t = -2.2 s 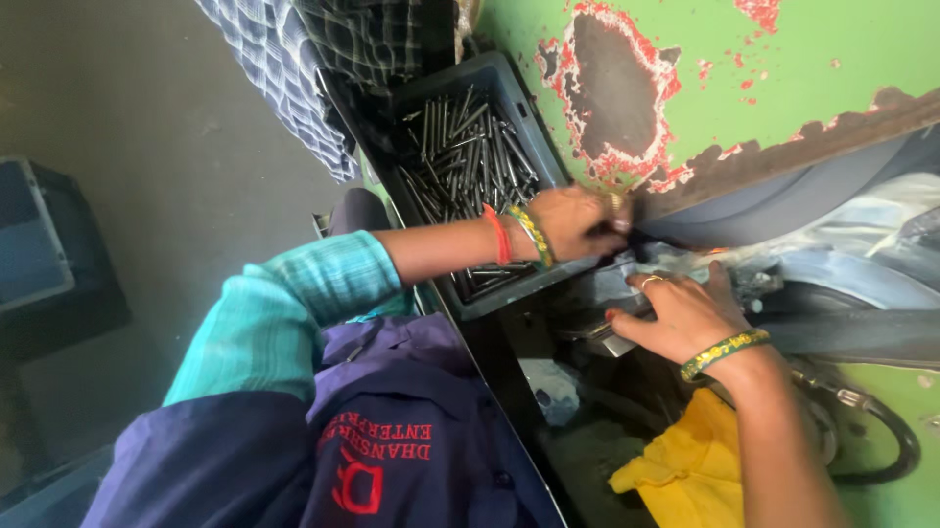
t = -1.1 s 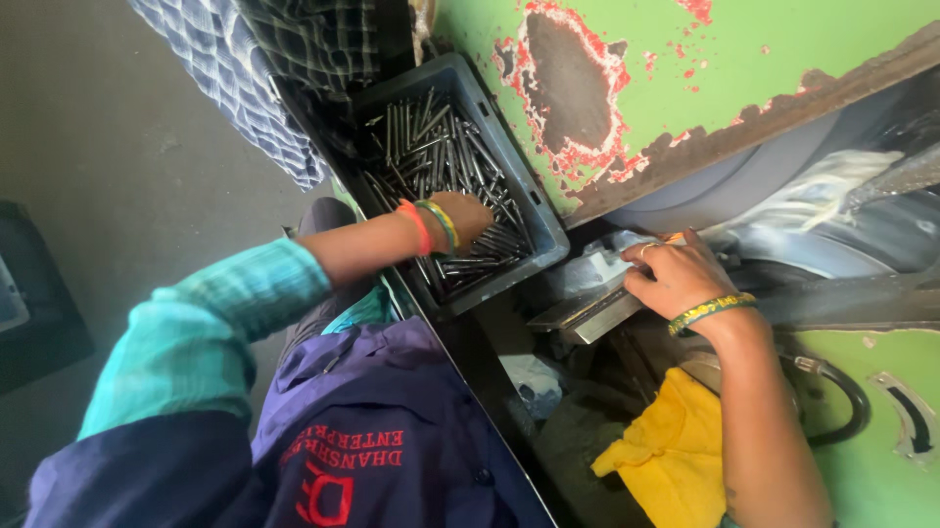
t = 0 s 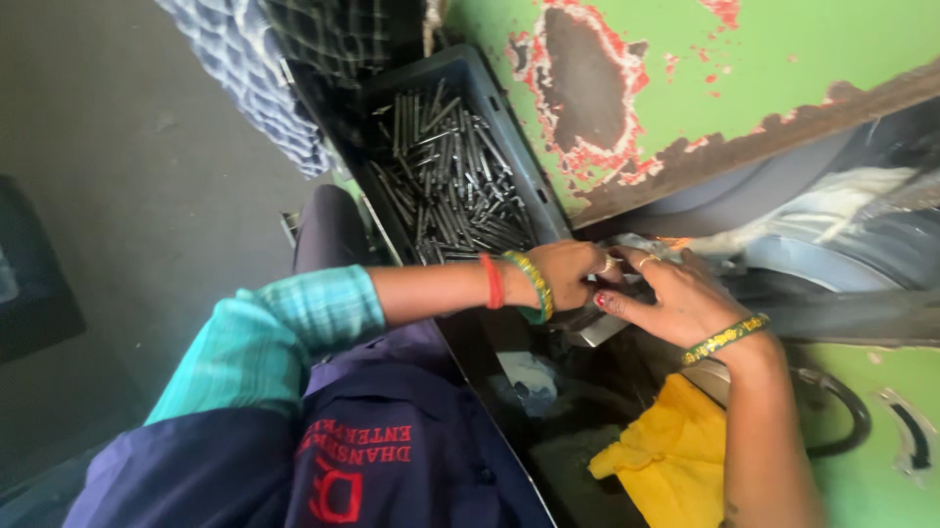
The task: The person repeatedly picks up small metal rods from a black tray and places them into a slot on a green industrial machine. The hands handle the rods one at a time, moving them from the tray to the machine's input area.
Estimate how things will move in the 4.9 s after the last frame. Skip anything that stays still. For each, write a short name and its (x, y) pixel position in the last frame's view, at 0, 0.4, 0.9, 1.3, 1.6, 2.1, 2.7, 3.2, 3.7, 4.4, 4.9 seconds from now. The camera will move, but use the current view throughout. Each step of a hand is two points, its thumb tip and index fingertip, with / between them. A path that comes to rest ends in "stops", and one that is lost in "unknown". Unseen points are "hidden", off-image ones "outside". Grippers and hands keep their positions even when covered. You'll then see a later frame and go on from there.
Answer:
small metal rod: hidden hidden hidden (554, 215) (582, 269) (604, 296) hidden hidden hidden hidden hidden
left hand: (602, 294)/(623, 285) (513, 218)/(519, 213) (518, 245)/(518, 242) (539, 237)/(555, 206) (579, 261)/(585, 247) (584, 310)/(593, 291) (539, 254)/(577, 251) (462, 230)/(465, 229) (516, 256)/(527, 244) (569, 301)/(582, 295) (556, 294)/(568, 288)
right hand: (603, 302)/(616, 270) (617, 293)/(626, 254) (629, 291)/(636, 263) (635, 288)/(634, 263) (636, 279)/(632, 262) (649, 267)/(638, 254) (604, 301)/(607, 267) (615, 293)/(615, 268) (617, 286)/(614, 272) (625, 281)/(611, 279) (595, 303)/(589, 292)

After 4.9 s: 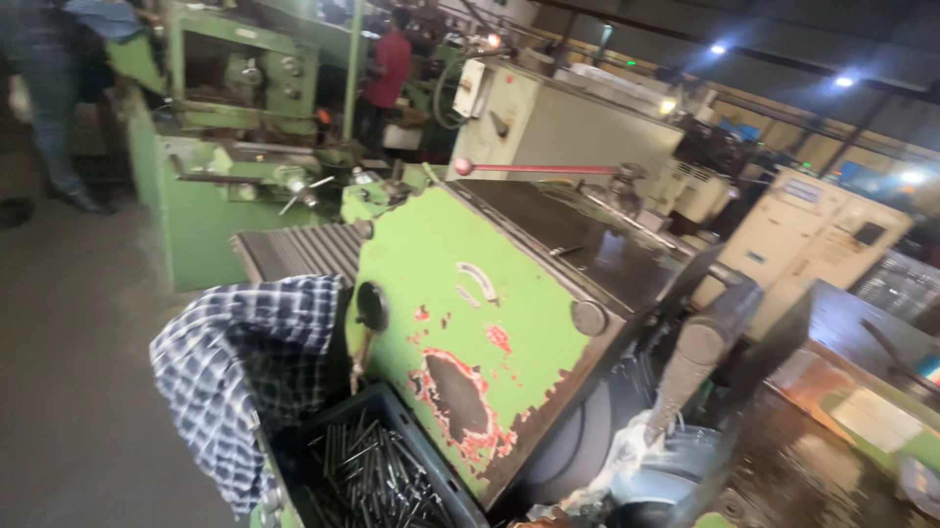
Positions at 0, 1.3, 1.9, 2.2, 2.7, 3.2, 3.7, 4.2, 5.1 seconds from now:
left hand: outside/(481, 524) (393, 444)/(402, 433) outside outside outside/(503, 521) (420, 446)/(420, 445) (421, 439)/(425, 434) (458, 509)/(455, 492) (473, 509)/(486, 494)
right hand: outside (524, 524)/(522, 518) (533, 493)/(522, 493) (534, 490)/(521, 491) (503, 514)/(505, 494) (512, 519)/(515, 503) (518, 511)/(520, 498) (520, 501)/(516, 496) outside/(510, 505)

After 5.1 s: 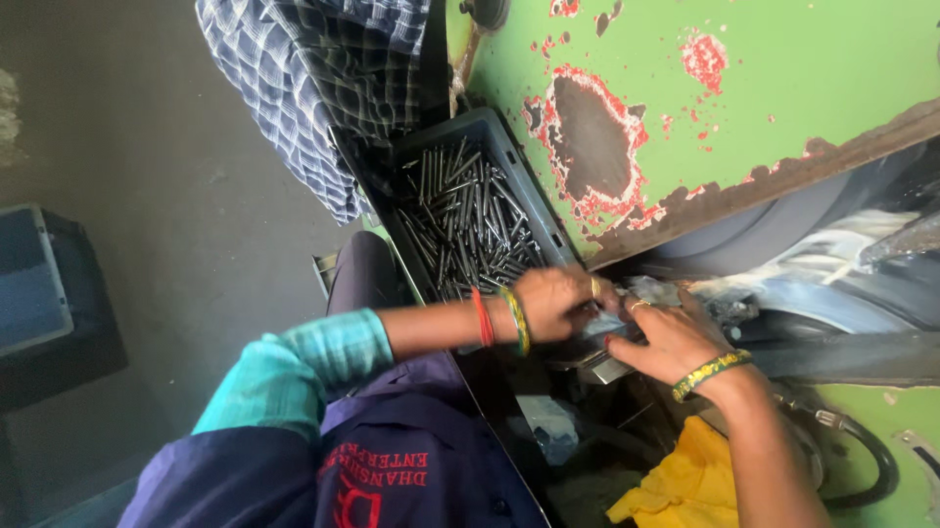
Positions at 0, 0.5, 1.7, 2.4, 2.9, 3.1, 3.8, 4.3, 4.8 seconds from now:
left hand: (585, 314)/(605, 303) (501, 230)/(502, 226) (582, 315)/(590, 304) (611, 299)/(625, 289) (516, 266)/(510, 263) (510, 266)/(505, 263) (579, 358)/(584, 338) (605, 353)/(612, 325) (504, 237)/(507, 232)
right hand: (610, 344)/(625, 314) (626, 328)/(634, 300) (654, 310)/(648, 295) (586, 353)/(634, 258) (629, 328)/(640, 308) (632, 330)/(643, 309) (643, 312)/(632, 289) (634, 326)/(634, 293) (622, 343)/(627, 313)

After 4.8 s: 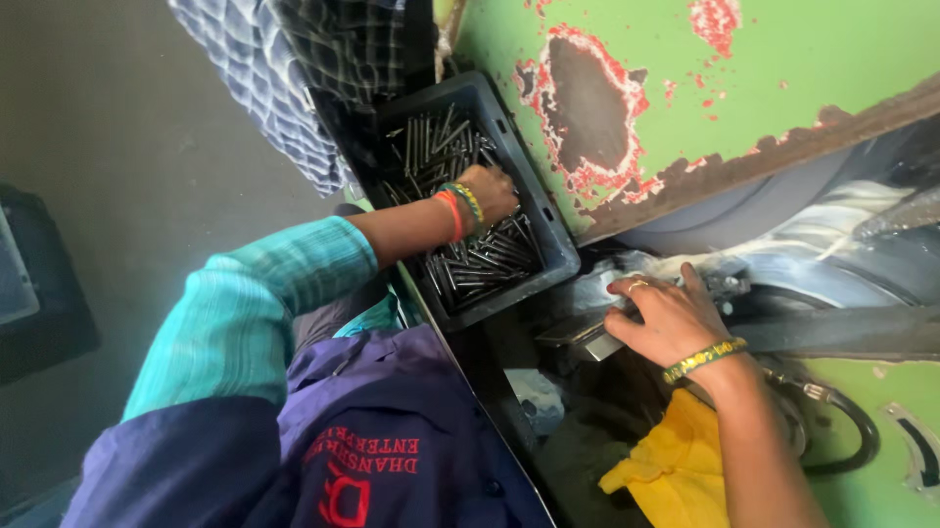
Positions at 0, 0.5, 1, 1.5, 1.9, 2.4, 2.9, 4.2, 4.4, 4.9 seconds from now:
small metal rod: hidden hidden (527, 291) (606, 315) (608, 319) hidden hidden hidden hidden hidden
left hand: (494, 209)/(497, 204) (473, 209)/(472, 208) (542, 278)/(546, 263) (594, 325)/(593, 310) (582, 337)/(604, 312) (604, 322)/(605, 293) (481, 206)/(479, 206) (582, 347)/(595, 324) (583, 337)/(597, 319) (540, 238)/(551, 231)
right hand: (614, 318)/(619, 289) (600, 298)/(606, 275) (615, 300)/(621, 270) (634, 294)/(629, 276) (652, 286)/(641, 277) (618, 317)/(624, 285) (618, 315)/(624, 290) (643, 292)/(630, 282) (648, 295)/(634, 281) (609, 324)/(609, 292)

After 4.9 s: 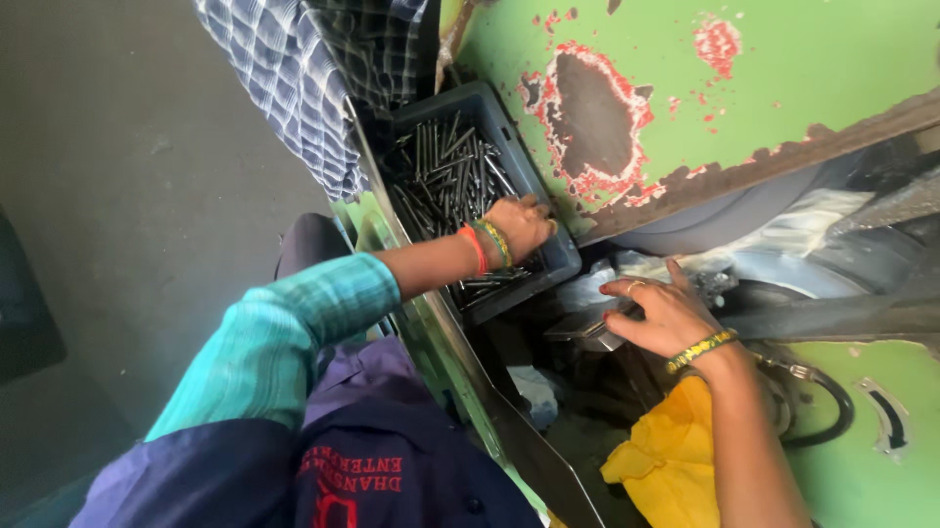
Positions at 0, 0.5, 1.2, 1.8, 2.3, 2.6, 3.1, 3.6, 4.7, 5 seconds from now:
small metal rod: hidden hidden (582, 288) (605, 317) (607, 315) (616, 306) hidden hidden hidden hidden
left hand: (536, 236)/(546, 229) (527, 257)/(526, 251) (567, 303)/(575, 289) (584, 332)/(612, 303) (578, 333)/(604, 318) (597, 316)/(619, 292) (531, 243)/(537, 237) (512, 251)/(512, 246) (607, 315)/(605, 298) (607, 306)/(597, 275)
right hand: (609, 320)/(606, 288) (616, 311)/(616, 291) (626, 295)/(623, 284) (641, 285)/(628, 280) (644, 280)/(629, 276) (643, 277)/(630, 268) (610, 308)/(609, 286) (619, 302)/(618, 280) (643, 279)/(629, 270) (633, 277)/(628, 262)

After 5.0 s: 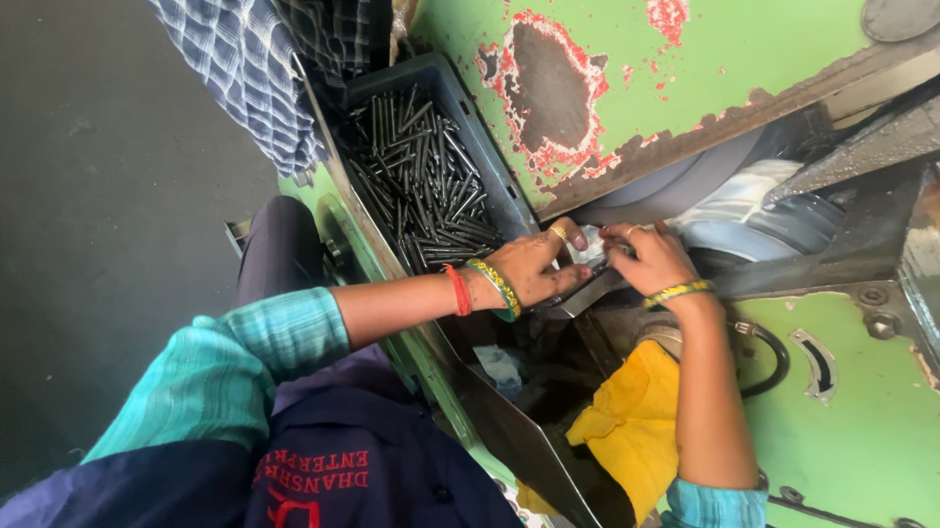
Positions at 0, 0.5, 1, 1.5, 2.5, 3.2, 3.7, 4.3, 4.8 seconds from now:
small metal rod: hidden hidden hidden hidden hidden hidden (547, 240) (576, 286) hidden
left hand: (585, 274)/(573, 245) (523, 217)/(529, 210) (479, 219)/(483, 214) (508, 258)/(515, 241) (561, 261)/(576, 246) (480, 224)/(483, 219) (541, 244)/(555, 234) (552, 305)/(568, 286) (529, 229)/(547, 222)
right hand: (607, 248)/(601, 234) (580, 285)/(584, 258) (594, 274)/(593, 255) (600, 267)/(592, 248) (569, 296)/(578, 269) (596, 271)/(594, 252) (602, 266)/(598, 253) (611, 254)/(601, 248) (568, 287)/(572, 256)

